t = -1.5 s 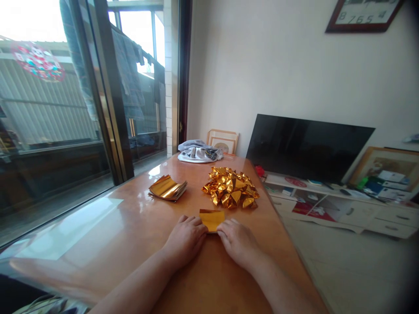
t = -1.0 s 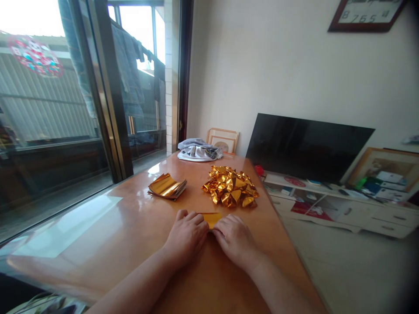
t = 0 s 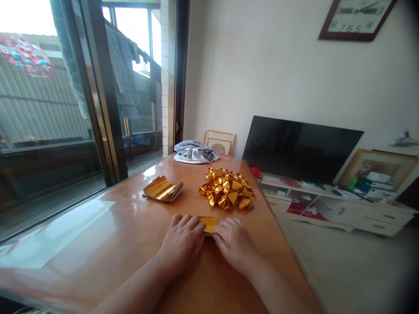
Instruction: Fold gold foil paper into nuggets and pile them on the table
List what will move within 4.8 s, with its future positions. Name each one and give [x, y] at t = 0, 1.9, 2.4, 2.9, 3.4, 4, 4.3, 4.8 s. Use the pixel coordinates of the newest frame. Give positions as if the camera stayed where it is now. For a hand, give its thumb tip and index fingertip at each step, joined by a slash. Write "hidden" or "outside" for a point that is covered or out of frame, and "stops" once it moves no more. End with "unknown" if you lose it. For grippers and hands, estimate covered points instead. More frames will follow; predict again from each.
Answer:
gold foil paper sheet with white back: [208, 225] [208, 216] [211, 230] stops
left hand: [203, 236]/[204, 237] [193, 228]/[193, 229] [194, 236]/[198, 238] [199, 240]/[198, 243] [199, 240]/[201, 243] [196, 234]/[197, 234] stops
right hand: [215, 234]/[216, 240] [210, 230]/[207, 224] [225, 219]/[225, 209] [215, 236]/[215, 227] [218, 241]/[217, 249] [219, 234]/[218, 238] stops

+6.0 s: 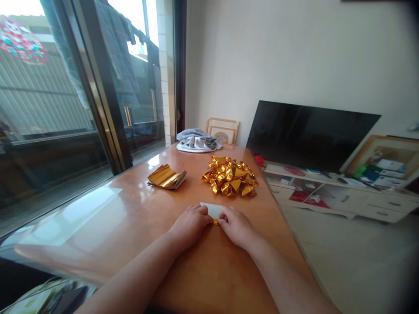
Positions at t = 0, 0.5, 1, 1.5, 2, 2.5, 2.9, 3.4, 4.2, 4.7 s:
left hand: [212, 224]/[215, 228] [210, 229]/[215, 227] [216, 235]/[219, 226] [215, 237]/[219, 225] [204, 237]/[208, 225] [193, 226]/[193, 222] [209, 223]/[206, 228] [208, 223]/[204, 230] [208, 223]/[205, 229] [207, 223]/[209, 225]
right hand: [222, 221]/[222, 221] [224, 222]/[226, 220] [226, 213]/[222, 212] [223, 217]/[220, 215] [223, 217]/[220, 215] [222, 217]/[220, 216] [223, 218]/[220, 216] [217, 220]/[223, 215] [230, 216]/[229, 215] [221, 212]/[220, 202]

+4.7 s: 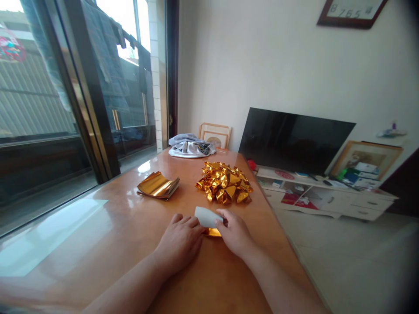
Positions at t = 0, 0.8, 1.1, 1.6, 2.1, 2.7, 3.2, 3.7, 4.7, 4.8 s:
gold foil paper sheet with white back: [209, 222] [212, 210] [203, 215] [204, 243] [201, 246] [200, 246] [203, 244] [205, 232] stops
left hand: [203, 235]/[205, 238] [202, 219]/[195, 209] [200, 216]/[197, 208] [198, 237]/[200, 215] [198, 238]/[203, 214] [190, 237]/[199, 235] [201, 269]/[198, 243] [201, 239]/[198, 246] [198, 229]/[196, 236] [198, 230]/[196, 235]
right hand: [217, 221]/[216, 211] [220, 218]/[221, 212] [210, 225]/[210, 220] [220, 221]/[215, 220] [216, 235]/[209, 238] [213, 244]/[203, 240] [217, 259]/[211, 248] [218, 233]/[216, 232] [211, 245]/[203, 241] [208, 247]/[202, 243]

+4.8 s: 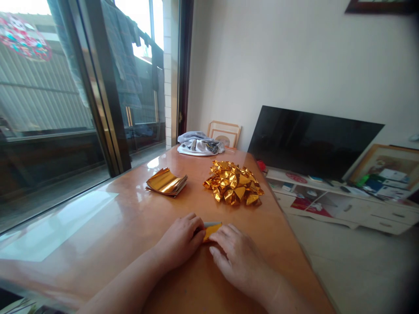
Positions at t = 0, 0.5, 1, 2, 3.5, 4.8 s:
left hand: [205, 231]/[203, 236] [203, 234]/[204, 231] [207, 234]/[207, 240] [197, 231]/[204, 231] [195, 234]/[198, 240] [197, 240]/[202, 245]
right hand: [216, 249]/[209, 245] [211, 267]/[206, 244] stops

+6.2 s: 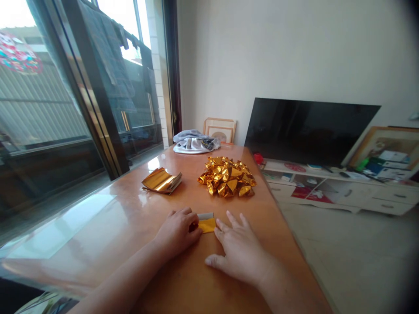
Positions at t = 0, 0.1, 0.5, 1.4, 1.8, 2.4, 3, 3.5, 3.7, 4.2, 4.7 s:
left hand: [199, 229]/[196, 230] [199, 229]/[197, 230] [201, 225]/[194, 226] [204, 232]/[195, 223] [190, 233]/[194, 223] [182, 237]/[193, 227] [181, 239]/[192, 232] [186, 240]/[193, 234] [187, 239]/[194, 234] [186, 231]/[191, 224] [188, 228]/[190, 210]
right hand: [205, 262]/[213, 228] [205, 260]/[213, 229] [205, 257]/[213, 231] [208, 253]/[212, 237] [210, 253]/[213, 233] [210, 252]/[213, 236] [214, 240]/[213, 232] [214, 222]/[214, 206] [216, 218]/[217, 202] stops

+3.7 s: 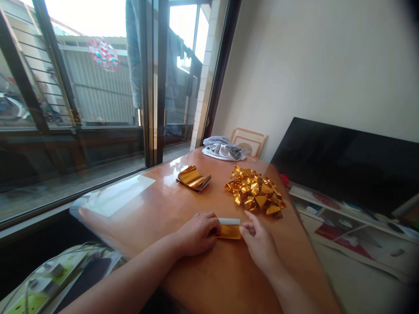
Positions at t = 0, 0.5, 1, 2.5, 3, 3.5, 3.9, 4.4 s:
left hand: [213, 238]/[221, 236] [214, 230]/[220, 225] [214, 227]/[218, 211] [213, 233]/[220, 232] [218, 236]/[221, 239] [221, 235]/[220, 243] [219, 235]/[226, 233] [212, 234]/[222, 240]
right hand: [243, 227]/[245, 212] [241, 228]/[243, 214] [243, 227]/[244, 211] [238, 242]/[233, 244] [243, 247]/[238, 247] [245, 244]/[240, 244] [240, 245]/[231, 237] [229, 249]/[227, 243]

